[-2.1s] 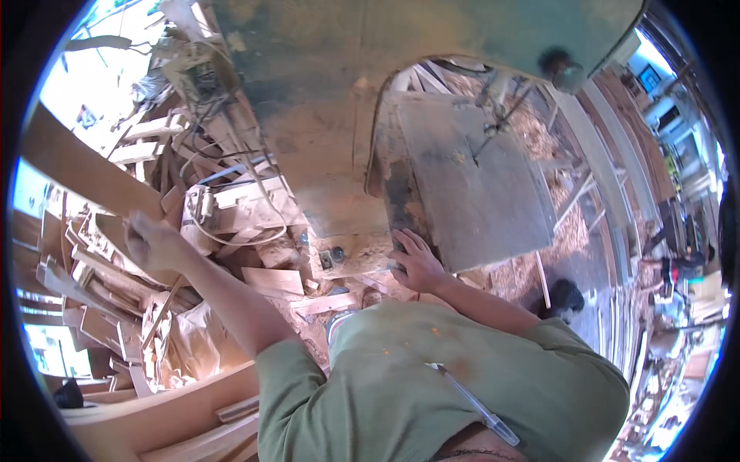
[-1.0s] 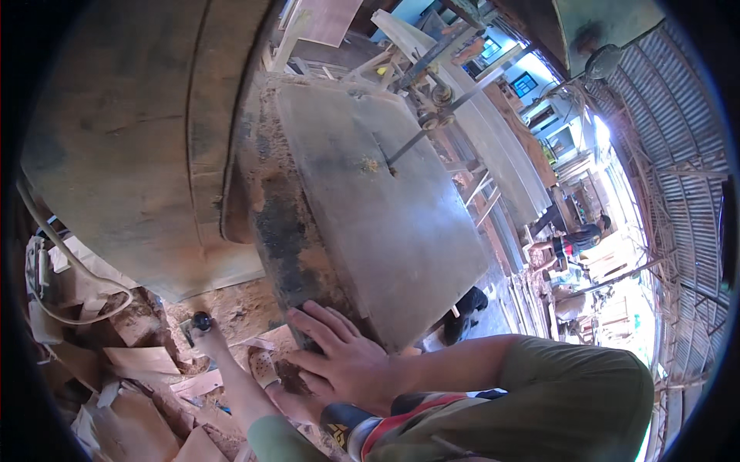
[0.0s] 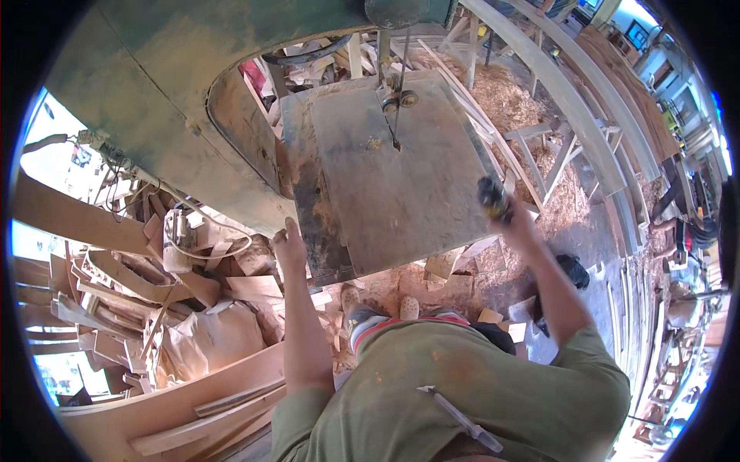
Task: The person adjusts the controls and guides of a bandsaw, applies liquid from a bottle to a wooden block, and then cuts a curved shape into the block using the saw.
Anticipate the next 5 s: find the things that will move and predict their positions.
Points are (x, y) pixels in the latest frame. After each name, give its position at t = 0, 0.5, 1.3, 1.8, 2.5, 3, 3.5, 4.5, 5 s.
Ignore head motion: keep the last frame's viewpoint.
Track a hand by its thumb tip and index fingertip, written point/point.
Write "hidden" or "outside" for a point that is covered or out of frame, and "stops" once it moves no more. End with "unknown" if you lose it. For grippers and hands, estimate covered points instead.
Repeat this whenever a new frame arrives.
dark bottle with yellow label: (495, 201) (471, 92) (451, 83) (450, 85) (389, 193) (356, 110) (360, 108) (357, 111) (354, 153)
left hand: (289, 220)/(286, 228) (303, 210)/(307, 228) (302, 210)/(307, 230) (302, 210)/(307, 229) (304, 211)/(305, 226) (299, 213)/(303, 231) (297, 212)/(299, 232) (299, 213)/(303, 232) (304, 213)/(311, 230)
right hand: (489, 224)/(494, 206) (494, 98)/(487, 83) (475, 82)/(464, 70) (473, 84)/(465, 75) (373, 215)/(370, 204) (341, 107)/(335, 115) (346, 101)/(341, 110) (344, 105)/(341, 115) (343, 159)/(347, 160)

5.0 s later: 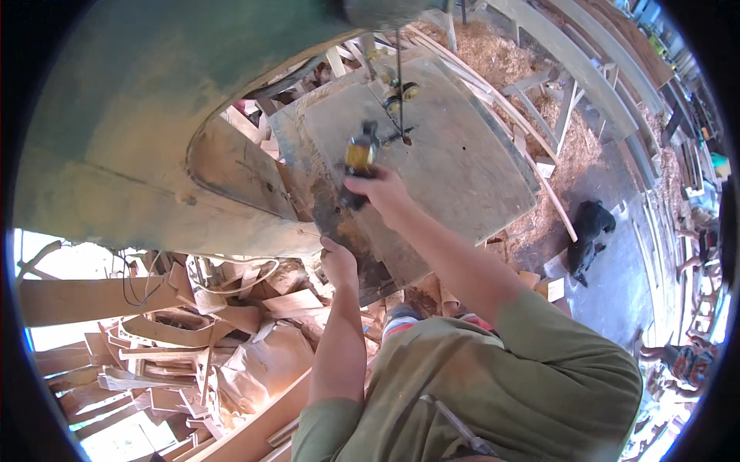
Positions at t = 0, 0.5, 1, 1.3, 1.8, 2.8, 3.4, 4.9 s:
dark bottle with yellow label: (360, 165) (370, 250) (323, 295) (325, 279) (327, 264) (334, 266) stops
black bandsaw handwheel: (283, 81) (283, 81) hidden hidden hidden (285, 73) (335, 54) hidden
left hand: (323, 236)/(334, 247) (354, 271)/(339, 255) (333, 296)/(319, 293) (355, 277)/(348, 277) (346, 271)/(338, 274) (252, 77)/(243, 63) (291, 55)/(279, 52) (491, 299)/(487, 288)
right hand: (350, 176)/(353, 172) (361, 275)/(360, 249) (364, 284)/(359, 266) (359, 284)/(360, 271) (347, 285)/(347, 271) (489, 334)/(488, 332) (463, 415)/(460, 416) (467, 427)/(464, 426)

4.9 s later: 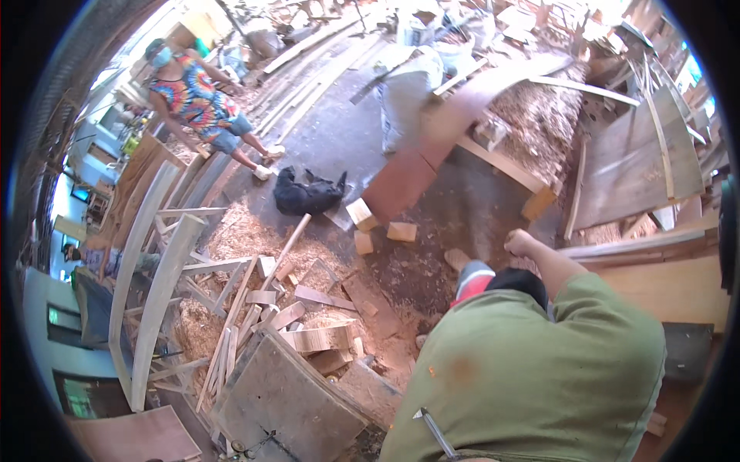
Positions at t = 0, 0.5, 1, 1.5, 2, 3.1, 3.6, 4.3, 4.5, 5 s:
curved wooden block: (401, 232) (401, 232) (401, 232) (401, 232) (397, 236) (345, 242) (288, 356) (282, 416) (273, 422) (272, 428)
left hand: (358, 337)/(355, 337) (409, 309)/(407, 317) (421, 295)/(424, 307) (422, 288)/(424, 296) (441, 252)/(445, 259) (346, 246)/(331, 254) (316, 339)/(296, 365) (293, 394)/(303, 397) (287, 401)/(297, 404) (301, 410)/(300, 418)
right hand: (505, 247)/(506, 249) (516, 209)/(521, 214) (528, 181)/(529, 184) (465, 182)/(469, 185) (406, 242)/(408, 228) (349, 234)/(335, 240) (294, 353)/(287, 355) (261, 412)/(262, 412) (257, 421)/(259, 423) (291, 421)/(253, 426)

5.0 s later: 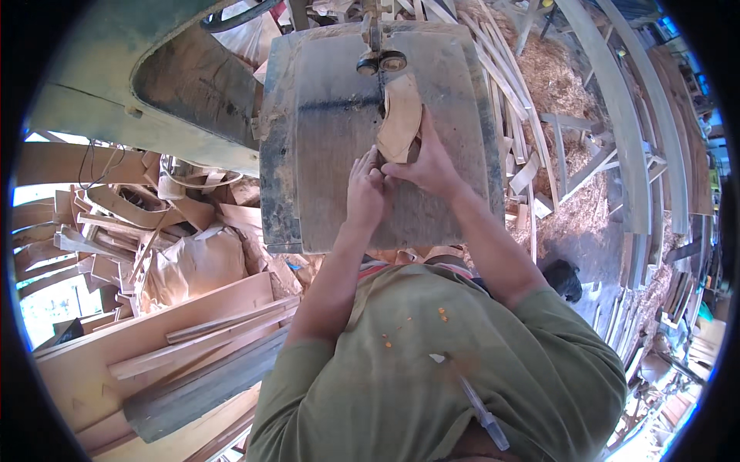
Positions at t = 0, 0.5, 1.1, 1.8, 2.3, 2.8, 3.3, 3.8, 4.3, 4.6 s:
curved wooden block: (399, 119) (391, 108) (393, 107) (398, 102) (403, 98) (397, 94) stops
left hand: (391, 176)/(383, 161) (378, 167)/(377, 144) (384, 162)/(374, 162) (361, 53)/(373, 59) (378, 62)/(387, 62) (370, 50)/(389, 59) stops
right hand: (385, 169)/(419, 102) (369, 160)/(413, 97) (376, 154)/(410, 87) (401, 150)/(417, 104) (411, 137)/(419, 107) (409, 132)/(412, 107) (409, 127)/(410, 105) (411, 127)/(412, 105) (412, 126)/(410, 111) (412, 125)/(412, 115)

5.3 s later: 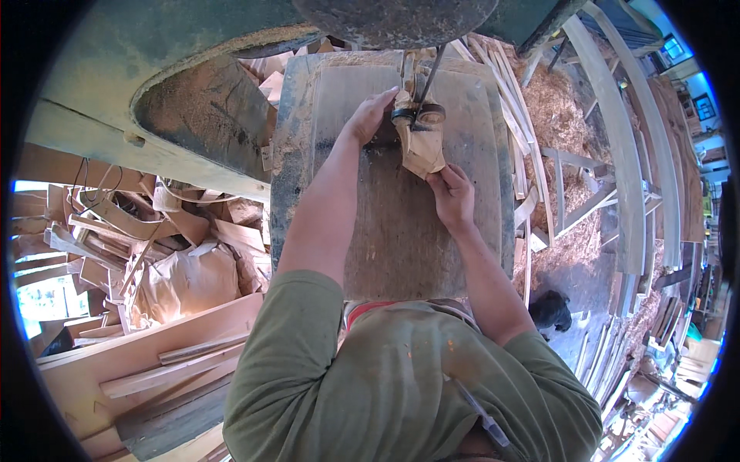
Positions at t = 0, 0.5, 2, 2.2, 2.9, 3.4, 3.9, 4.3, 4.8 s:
left hand: (395, 107)/(404, 90) (394, 89)/(409, 98) (392, 86)/(407, 98) (391, 86)/(405, 97) (384, 88)/(400, 94) stops
right hand: (432, 175)/(433, 164) (431, 173)/(433, 164) (433, 172)/(436, 153) (434, 169)/(436, 159) (433, 167)/(435, 160) (432, 167)/(434, 158) (433, 164)/(435, 157) (435, 159)/(436, 152) (435, 167)/(435, 159)

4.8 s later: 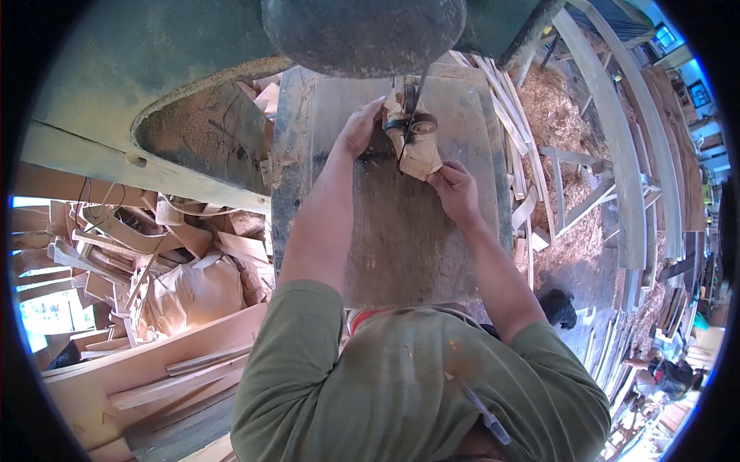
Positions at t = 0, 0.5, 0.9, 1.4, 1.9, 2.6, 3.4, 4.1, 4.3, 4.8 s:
curved wooden block: (415, 144) (429, 140) (422, 139) (419, 138) (412, 139) (419, 134) (467, 182) (467, 183) (458, 190) (440, 206)
small wooden offcut: hidden hidden hidden hidden hidden hidden (385, 176) (287, 276) hidden hidden
left hand: (386, 98)/(401, 102) (390, 100)/(401, 98) (385, 95)/(400, 101) (384, 95)/(399, 100) (376, 98)/(390, 100) (374, 90)/(392, 94) (369, 185)/(349, 179) (274, 261)/(262, 262) (319, 256)/(303, 247) (278, 289)/(262, 280)
right hand: (437, 174)/(437, 166) (439, 173)/(441, 165) (436, 172)/(437, 164) (436, 170)/(436, 162) (433, 168)/(433, 160) (439, 163)/(439, 153) (497, 223)/(502, 208) (468, 217)/(488, 195) (461, 230)/(475, 206) (467, 232)/(477, 210)

